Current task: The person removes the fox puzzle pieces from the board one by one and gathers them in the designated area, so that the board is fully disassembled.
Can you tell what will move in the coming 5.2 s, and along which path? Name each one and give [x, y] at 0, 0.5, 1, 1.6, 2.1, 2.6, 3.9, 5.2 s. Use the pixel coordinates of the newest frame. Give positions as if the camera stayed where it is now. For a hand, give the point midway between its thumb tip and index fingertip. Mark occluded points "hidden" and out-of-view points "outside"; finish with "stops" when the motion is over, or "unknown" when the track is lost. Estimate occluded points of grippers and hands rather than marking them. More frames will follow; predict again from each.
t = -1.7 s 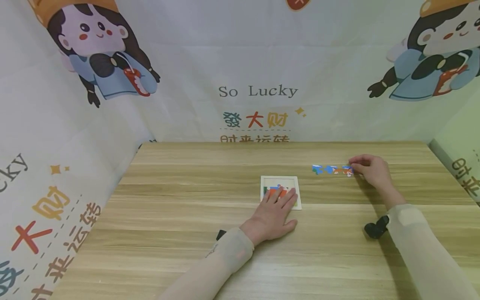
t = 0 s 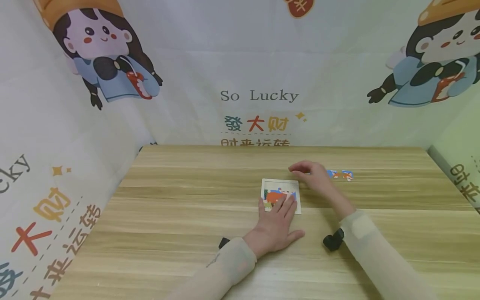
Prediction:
orange and dark green puzzle piece: [270, 196] [270, 196] [270, 196] [270, 194] [277, 186] [290, 182] [319, 184] hidden
right hand: [282, 169] [263, 186] [262, 187] [260, 187] [267, 178] [279, 175] [307, 177] [297, 174]

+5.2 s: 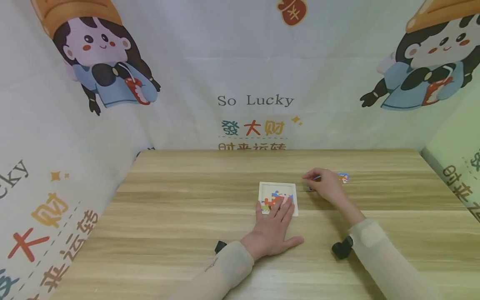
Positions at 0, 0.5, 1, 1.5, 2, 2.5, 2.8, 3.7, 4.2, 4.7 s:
orange and blue puzzle piece: [277, 197] [277, 197] [277, 197] [277, 197] [278, 195] [277, 196] [277, 197] [286, 188] [311, 183] [326, 186]
right hand: [294, 177] [273, 184] [269, 189] [269, 188] [271, 186] [269, 187] [269, 189] [275, 178] [299, 174] [315, 176]

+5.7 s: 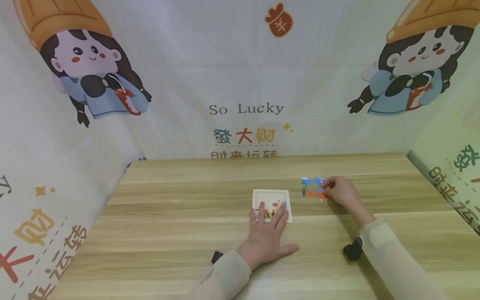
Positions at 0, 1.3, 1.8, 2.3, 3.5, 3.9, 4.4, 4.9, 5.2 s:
right hand: [310, 188] [301, 183] [292, 183] [279, 187] [270, 197] [270, 197] [270, 196] [272, 193] [274, 190]

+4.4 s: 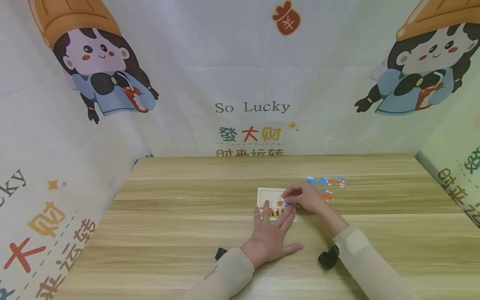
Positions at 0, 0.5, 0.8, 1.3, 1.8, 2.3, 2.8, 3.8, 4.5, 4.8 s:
white, orange and blue puzzle piece: [285, 204] [287, 200] [288, 198] [302, 193] [325, 191] [341, 194] stops
right hand: [275, 195] [277, 191] [279, 189] [291, 185] [313, 183] [328, 186] [328, 187] [330, 181] [317, 178] [309, 179]

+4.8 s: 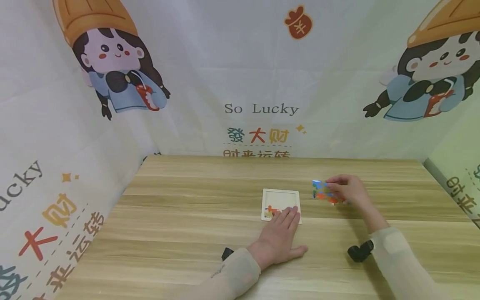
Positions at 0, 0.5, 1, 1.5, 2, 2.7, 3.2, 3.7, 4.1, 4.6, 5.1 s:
light green and orange corner puzzle piece: [269, 212] [269, 212] [269, 212] [269, 212] [269, 213] [273, 207] [301, 196] [322, 202] [320, 206] stops
right hand: [315, 181] [295, 184] [280, 188] [270, 191] [262, 203] [265, 194] [293, 186] [313, 191] [308, 197] stops

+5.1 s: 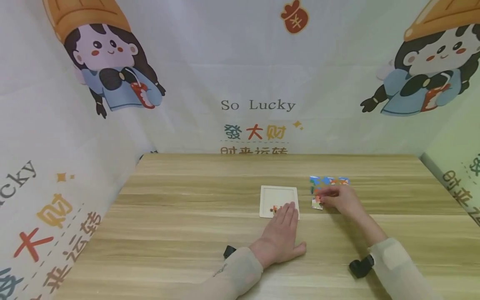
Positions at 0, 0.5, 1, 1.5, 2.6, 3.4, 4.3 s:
yellow-green, red and dark puzzle piece: [276, 209] [276, 209] [276, 209] [276, 209] [276, 209] [275, 210] [288, 194]
right hand: [306, 193] [307, 191] [302, 186] [291, 184] [271, 191] [265, 203] [276, 185]

